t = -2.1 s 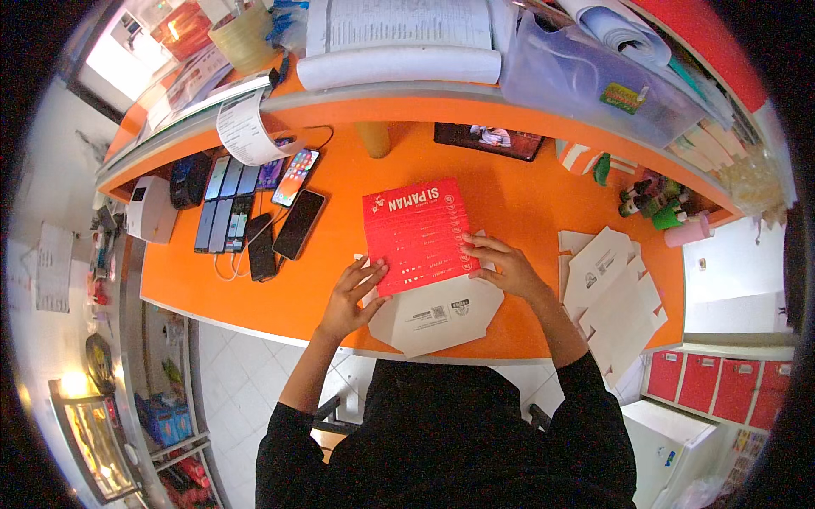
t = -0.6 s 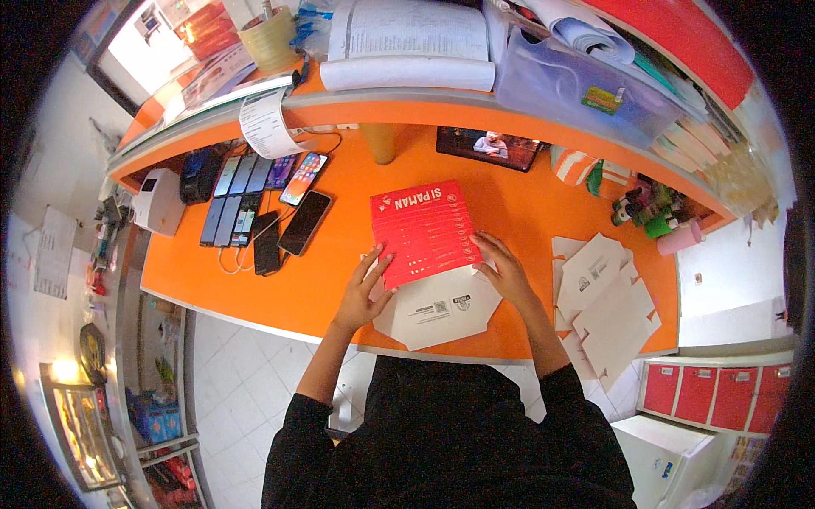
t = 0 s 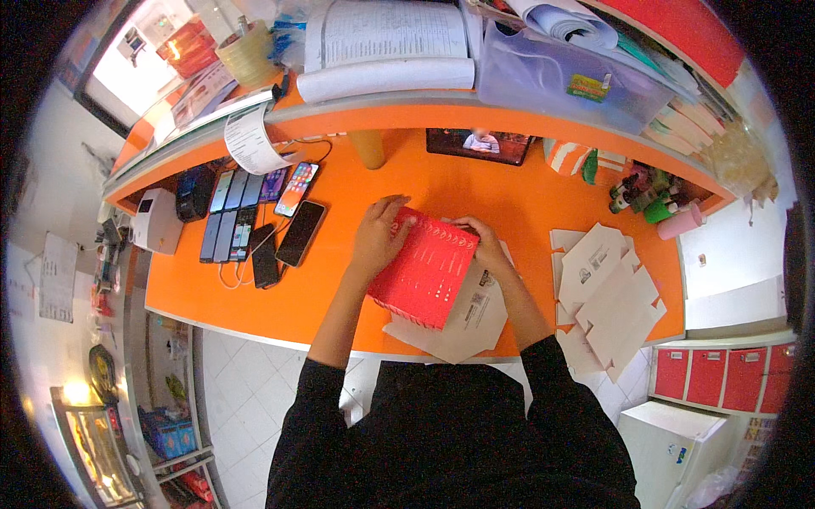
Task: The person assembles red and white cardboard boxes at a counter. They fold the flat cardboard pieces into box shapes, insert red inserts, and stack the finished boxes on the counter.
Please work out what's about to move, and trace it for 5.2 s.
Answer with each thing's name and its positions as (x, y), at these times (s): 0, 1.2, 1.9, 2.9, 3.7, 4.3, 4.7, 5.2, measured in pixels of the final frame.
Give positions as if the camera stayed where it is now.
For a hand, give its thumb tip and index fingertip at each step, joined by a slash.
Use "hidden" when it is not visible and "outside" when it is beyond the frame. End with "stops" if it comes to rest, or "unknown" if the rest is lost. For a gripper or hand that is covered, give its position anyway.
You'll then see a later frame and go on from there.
stack of nested red boxes: (430, 277) (422, 279) (423, 283) (420, 278) (421, 279) (422, 274) (423, 254) (414, 250)
left hand: (411, 216)/(406, 206) (407, 231)/(404, 229) (405, 235)/(401, 233) (436, 230)/(428, 229) (434, 229)/(423, 231) (449, 228)/(443, 223) (443, 231)/(429, 200) (452, 285)/(438, 236)
right hand: (452, 240)/(448, 219) (440, 244)/(427, 231) (440, 249)/(429, 237) (441, 234)/(439, 229) (440, 238)/(441, 235) (470, 204)/(450, 207) (476, 204)/(456, 207) (459, 234)/(447, 237)

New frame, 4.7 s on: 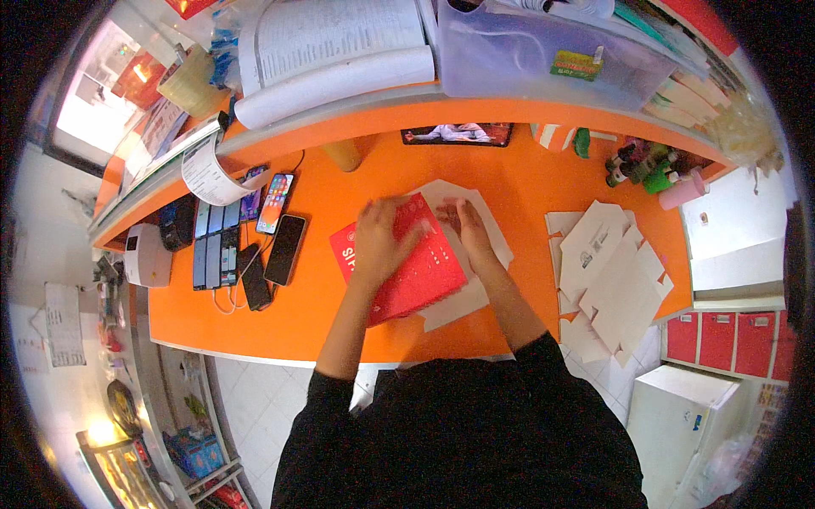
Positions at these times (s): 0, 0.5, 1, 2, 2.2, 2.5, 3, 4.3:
stack of nested red boxes: (410, 261) (401, 256) (399, 259) (390, 269) (389, 268) (374, 255) (365, 269) (365, 269)
left hand: (428, 233)/(410, 200) (445, 287)/(424, 239) (401, 317)/(359, 283) (394, 301)/(367, 274) (407, 291)/(397, 264) (380, 278)/(375, 254) outside (524, 366)/(524, 362)
right hand: (462, 196)/(442, 201) (447, 231)/(437, 232) (477, 242)/(442, 249) (457, 310)/(455, 289) (619, 295)/(648, 296) (621, 305)/(643, 312) (624, 302)/(644, 310) (626, 305)/(649, 315)

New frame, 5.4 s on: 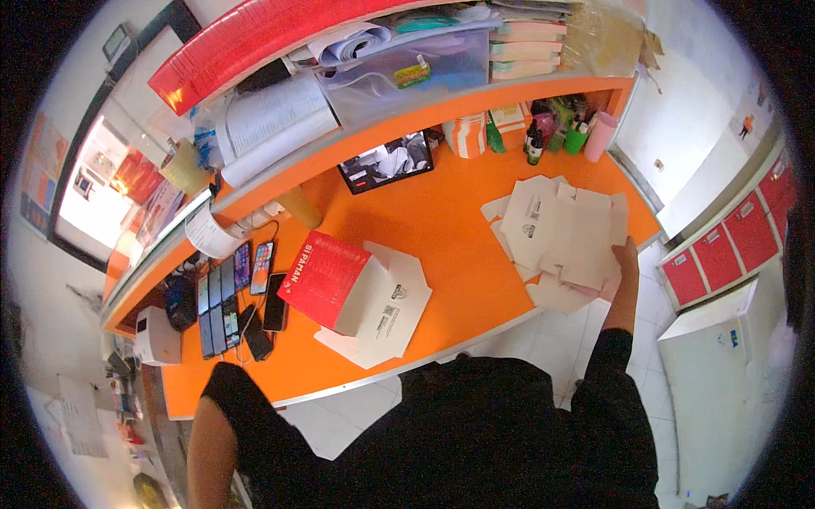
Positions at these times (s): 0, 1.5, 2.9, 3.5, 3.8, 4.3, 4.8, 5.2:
red and white cardboard box: (569, 233) (470, 230) (524, 246) (497, 272) (513, 288) (500, 301) (487, 234) (475, 239)
left hand: outside/(164, 458) (523, 274)/(533, 275) (476, 290)/(481, 254) (498, 300)/(497, 293) (494, 285)/(499, 288) (500, 280)/(506, 282) (467, 235)/(475, 228) (446, 216)/(455, 209)
right hand: (614, 242)/(623, 235) (525, 284)/(538, 245) (569, 233)/(559, 233) (517, 263)/(516, 251) (509, 272)/(513, 254) (508, 275)/(506, 271) (485, 295)/(480, 263) (500, 310)/(494, 291)

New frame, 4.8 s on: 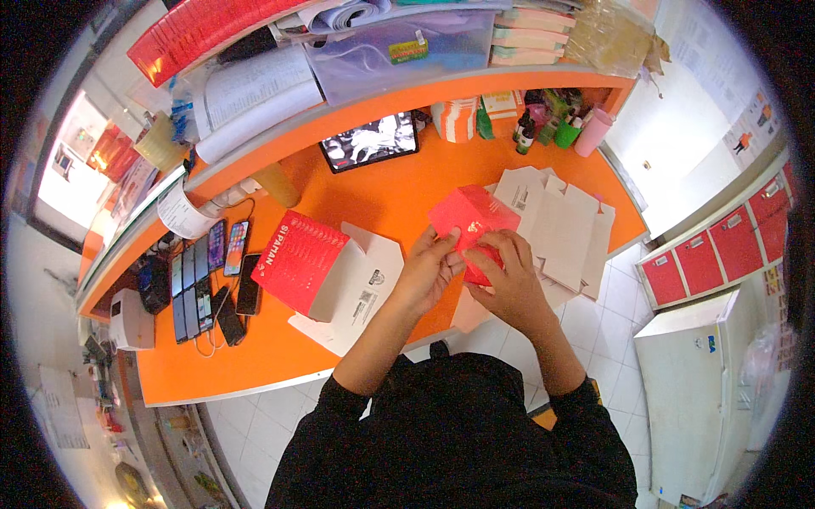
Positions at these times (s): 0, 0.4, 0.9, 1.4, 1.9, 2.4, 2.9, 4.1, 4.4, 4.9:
red and white cardboard box: (474, 229) (465, 232) (464, 210) (466, 212) (454, 220) (475, 188) (474, 224) (493, 226) stops
red and white cardboard box: (554, 227) (554, 227) (554, 227) (554, 227) (554, 227) (554, 227) (557, 225) (577, 203) (604, 179) (615, 175)
left hand: (452, 227)/(460, 220) (432, 207)/(441, 201) (437, 205)/(448, 205) (429, 203)/(444, 197) (444, 218)/(461, 219) (490, 248)/(500, 237) (459, 292)/(464, 261) (537, 227)/(544, 224) (546, 226)/(558, 221) (558, 244)/(571, 242)
right hand: (467, 291)/(465, 259) (483, 308)/(479, 289) (484, 278)/(484, 248) (487, 304)/(492, 267) (474, 273)/(478, 248) (570, 250)/(580, 248) (592, 253)/(609, 262) (549, 294)/(557, 272) (547, 313)/(565, 266) (559, 272)/(585, 243)

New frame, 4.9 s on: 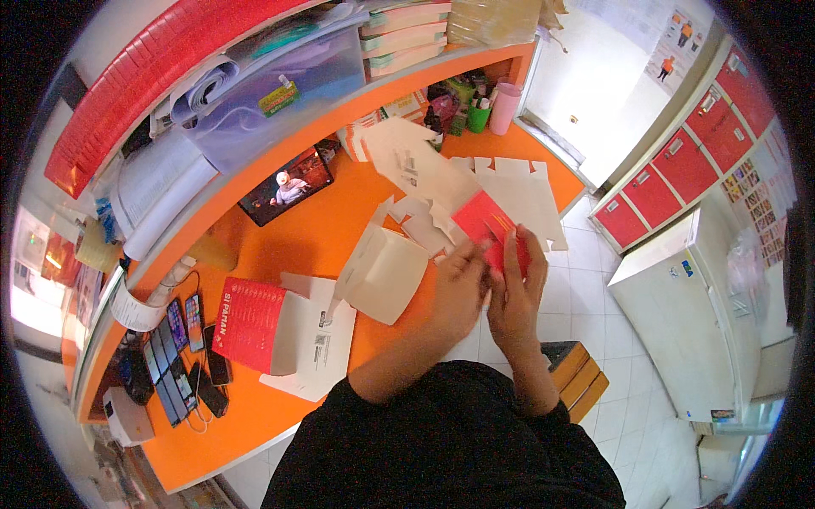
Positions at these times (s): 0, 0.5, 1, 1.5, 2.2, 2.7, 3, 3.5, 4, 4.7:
red and white cardboard box: (452, 201) (487, 275) (469, 279) (529, 255) (465, 262) (458, 280) (466, 244) (467, 242) (460, 239) (366, 242)
red and white cardboard box: (518, 199) (518, 199) (518, 199) (518, 199) (518, 199) (518, 199) (518, 199) (518, 199) (518, 199) (494, 204)
left hand: (481, 242)/(495, 234) (468, 272)/(474, 257) (463, 269)/(462, 267) (472, 289)/(470, 252) (465, 276)/(462, 279) (473, 278)/(473, 280) (451, 224)/(463, 227) (452, 226)/(463, 220) (493, 256)/(499, 255) (391, 320)/(378, 301)
right hand: (488, 271)/(507, 233) (510, 235)/(504, 221) (477, 259)/(476, 257) (587, 222)/(570, 211) (516, 235)/(514, 232) (474, 268)/(475, 257) (474, 286)/(475, 254) (492, 276)/(503, 249) (493, 276)/(507, 266) (527, 223)/(558, 222)

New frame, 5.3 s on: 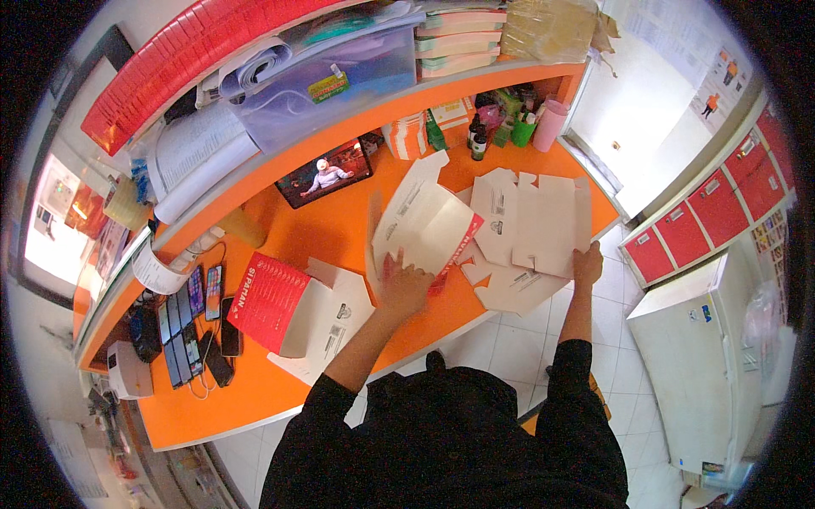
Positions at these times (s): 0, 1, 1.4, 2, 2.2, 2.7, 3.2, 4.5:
red and white cardboard box: (532, 221) (544, 237) (552, 237) (549, 299) (537, 296) (533, 284) (587, 275) (532, 316)
left hand: (418, 289)/(422, 277) (527, 270)/(537, 267) (534, 276)/(546, 274) (515, 303)/(518, 293) (513, 299)/(515, 290) (507, 294)/(510, 289) (494, 321)/(495, 298) (509, 296)/(513, 301)
right hand: (572, 250)/(590, 245) (534, 335)/(546, 305) (543, 320)/(554, 292) (574, 279)/(575, 261) (556, 274)/(557, 261) (526, 289)/(528, 284) (608, 272)/(594, 263) (528, 291)/(531, 282)

